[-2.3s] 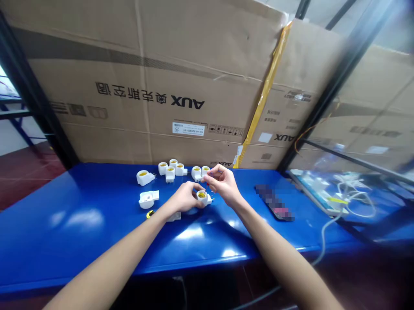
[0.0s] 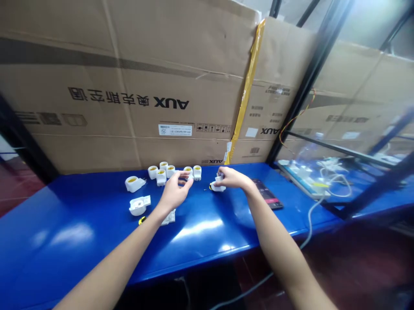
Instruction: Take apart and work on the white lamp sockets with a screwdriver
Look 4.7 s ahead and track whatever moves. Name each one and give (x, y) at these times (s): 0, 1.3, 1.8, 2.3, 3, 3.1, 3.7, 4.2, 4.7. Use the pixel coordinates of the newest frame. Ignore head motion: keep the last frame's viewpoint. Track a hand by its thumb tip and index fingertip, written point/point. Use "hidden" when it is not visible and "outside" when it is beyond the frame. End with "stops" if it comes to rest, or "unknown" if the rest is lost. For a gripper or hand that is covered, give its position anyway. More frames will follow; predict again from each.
white lamp socket body: (218, 185) (186, 174) (178, 170) (183, 174) (197, 196) stops
white socket back cover: hidden hidden hidden (183, 170) (197, 191) (197, 191) (195, 190) (197, 188) (195, 186)
left hand: (195, 179)/(191, 175) (193, 176)/(191, 174) (184, 167)/(179, 164) (190, 172)/(185, 169) (201, 200)/(199, 192) (201, 201)/(199, 193) (201, 201)/(198, 192) (197, 198)/(196, 191) (197, 198)/(196, 190)
right hand: (214, 185)/(218, 178) (200, 182)/(195, 176) (187, 185)/(182, 185) (195, 171)/(192, 173) (201, 201)/(198, 194) (200, 201)/(197, 194) (199, 200)/(196, 193) (199, 198)/(198, 192) (198, 193)/(197, 189)

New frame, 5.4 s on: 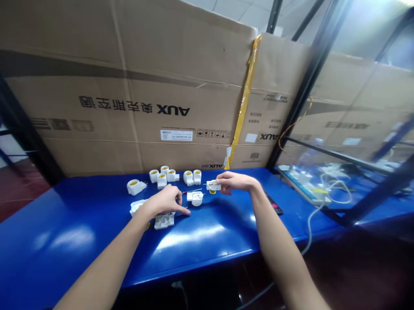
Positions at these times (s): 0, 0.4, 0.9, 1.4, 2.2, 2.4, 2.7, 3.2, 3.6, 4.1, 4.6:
white lamp socket body: (195, 198) (195, 198) (196, 198) (195, 197) (192, 201) (192, 200) (192, 201) (191, 201) (191, 200) (192, 200) (189, 191)
white socket back cover: (213, 185) (216, 198) (217, 201) (217, 201) (217, 201) (213, 206) (211, 209) stops
left hand: (191, 213)/(180, 208) (190, 201)/(186, 203) (203, 190)/(200, 189) (199, 203)/(197, 191) (196, 208)/(191, 202) (195, 208)/(191, 201) (195, 208)/(191, 202) (195, 208)/(190, 202) (195, 209)/(191, 201) (193, 207)/(194, 197) (191, 199)/(191, 193)
right hand: (213, 184)/(218, 189) (217, 199)/(221, 197) (203, 193)/(199, 187) (204, 195)/(208, 194) (209, 198)/(208, 198) (209, 197)/(208, 198) (202, 193)/(203, 195) (214, 208)/(211, 204) (212, 204)/(213, 201) (210, 189)/(214, 190) (191, 193)/(193, 193)

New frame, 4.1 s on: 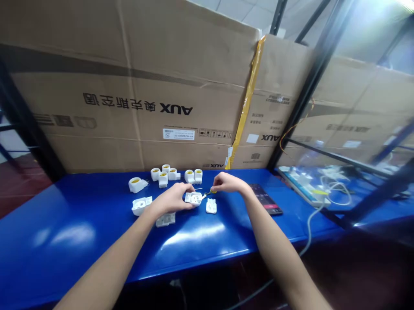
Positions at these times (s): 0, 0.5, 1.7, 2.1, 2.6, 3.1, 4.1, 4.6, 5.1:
white lamp socket body: (193, 199) (190, 190) (190, 187) (190, 187) (191, 185) (188, 182) (191, 185) stops
left hand: (195, 206)/(196, 196) (192, 198)/(193, 192) (191, 194)/(191, 190) (190, 192)/(189, 189) (192, 190)/(191, 187) (188, 188)/(187, 180) (194, 188)/(194, 183) (190, 188)/(194, 185) (190, 186)/(194, 184)
right hand: (211, 189)/(215, 190) (193, 192)/(195, 192) (195, 190)/(196, 191) (194, 189)/(197, 190) (193, 188)/(197, 189) (205, 190)/(206, 192) (195, 183)/(196, 185) stops

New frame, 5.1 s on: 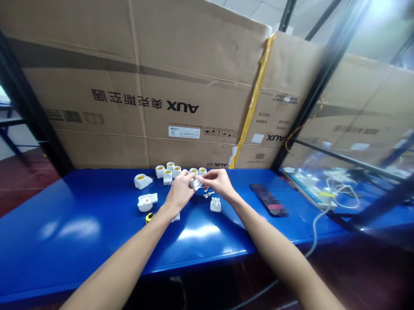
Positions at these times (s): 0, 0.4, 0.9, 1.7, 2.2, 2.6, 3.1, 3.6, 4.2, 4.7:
white lamp socket body: (195, 183) (193, 181) (192, 181) (194, 190) (195, 190) (198, 190) stops
left hand: (194, 184)/(199, 182) (189, 184)/(195, 179) (191, 183)/(194, 178) (197, 195)/(199, 186) (184, 165)/(185, 175) (200, 189)/(199, 190) (180, 158)/(180, 167) (163, 186)/(160, 189) (167, 196)/(166, 198) (175, 190)/(175, 193)
right hand: (198, 180)/(201, 181) (206, 180)/(208, 181) (208, 190)/(208, 190) (213, 190)/(212, 190) (210, 205)/(206, 200) (218, 210)/(212, 210) (200, 189)/(203, 194) (184, 201)/(170, 207) (182, 207)/(180, 209) (181, 202)/(180, 203)

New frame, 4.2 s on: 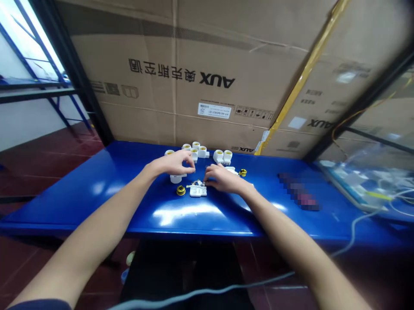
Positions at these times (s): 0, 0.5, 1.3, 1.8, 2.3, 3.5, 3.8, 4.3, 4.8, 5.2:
white lamp socket body: (176, 177) (176, 177) (176, 177) (176, 177) (176, 177) (176, 177) (176, 177) (181, 154) (189, 148) (193, 149)
small metal contact strip: hidden hidden hidden hidden hidden hidden (195, 177) (195, 177) (196, 177) (209, 156)
left hand: (195, 171)/(193, 173) (204, 167)/(202, 169) (206, 165)/(203, 168) (194, 176)/(196, 180) (204, 173)/(204, 174) (199, 176)/(199, 176) (189, 169)/(184, 166) (188, 162)/(183, 157) (192, 148)/(197, 146) (198, 140)/(196, 149)
right hand: (207, 184)/(205, 185) (207, 179)/(206, 180) (204, 168)/(208, 170) (206, 180)/(203, 179) (207, 176)/(208, 177) (208, 177)/(207, 177) (208, 166)/(207, 172) (209, 174)/(196, 175) (202, 178)/(199, 182) (212, 157)/(213, 160)

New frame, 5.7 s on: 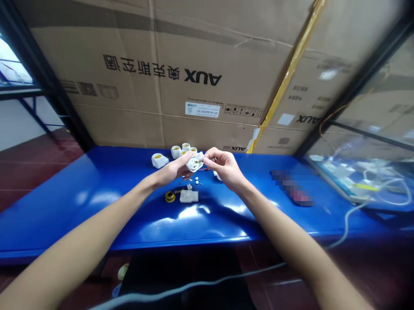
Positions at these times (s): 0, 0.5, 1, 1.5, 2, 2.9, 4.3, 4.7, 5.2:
left hand: (197, 153)/(198, 165) (197, 164)/(196, 169) (198, 169)/(194, 170) (196, 166)/(193, 168) (199, 164)/(198, 162) (197, 166)/(196, 167) stops

